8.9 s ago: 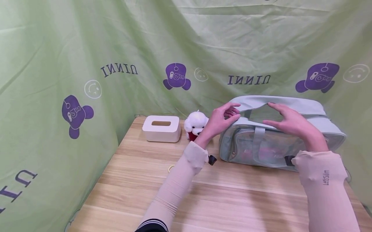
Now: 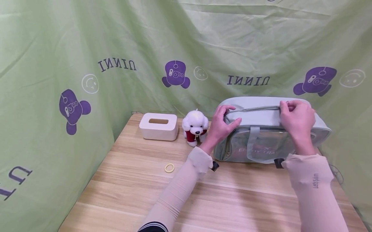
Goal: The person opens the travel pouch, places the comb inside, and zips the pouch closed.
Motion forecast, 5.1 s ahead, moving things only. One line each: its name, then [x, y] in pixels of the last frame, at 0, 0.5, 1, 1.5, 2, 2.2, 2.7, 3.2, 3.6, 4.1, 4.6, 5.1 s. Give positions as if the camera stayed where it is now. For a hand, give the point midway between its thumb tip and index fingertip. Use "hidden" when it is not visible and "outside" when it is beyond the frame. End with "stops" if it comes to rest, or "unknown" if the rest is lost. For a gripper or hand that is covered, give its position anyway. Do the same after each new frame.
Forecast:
left hand: [239, 114] [234, 115] [234, 122] [233, 122] [231, 125] [231, 125] [232, 118] [245, 111] [243, 111] [240, 110] [232, 107] [217, 111]
right hand: [285, 103] [278, 103] [268, 104] [247, 104] [245, 105] [244, 105] [259, 118] [262, 124] [262, 124] [261, 123] [262, 120] [267, 117]

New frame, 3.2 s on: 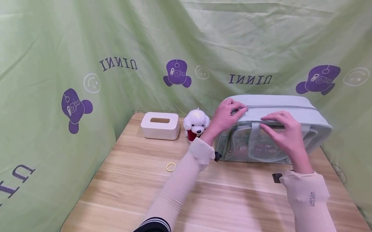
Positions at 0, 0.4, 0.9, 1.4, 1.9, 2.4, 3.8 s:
left hand: [247, 110] [245, 110] [242, 109] [234, 107] [218, 110] [216, 121] [218, 124]
right hand: [264, 123] [263, 123] [263, 122] [264, 119] [269, 117] [270, 117] [271, 112]

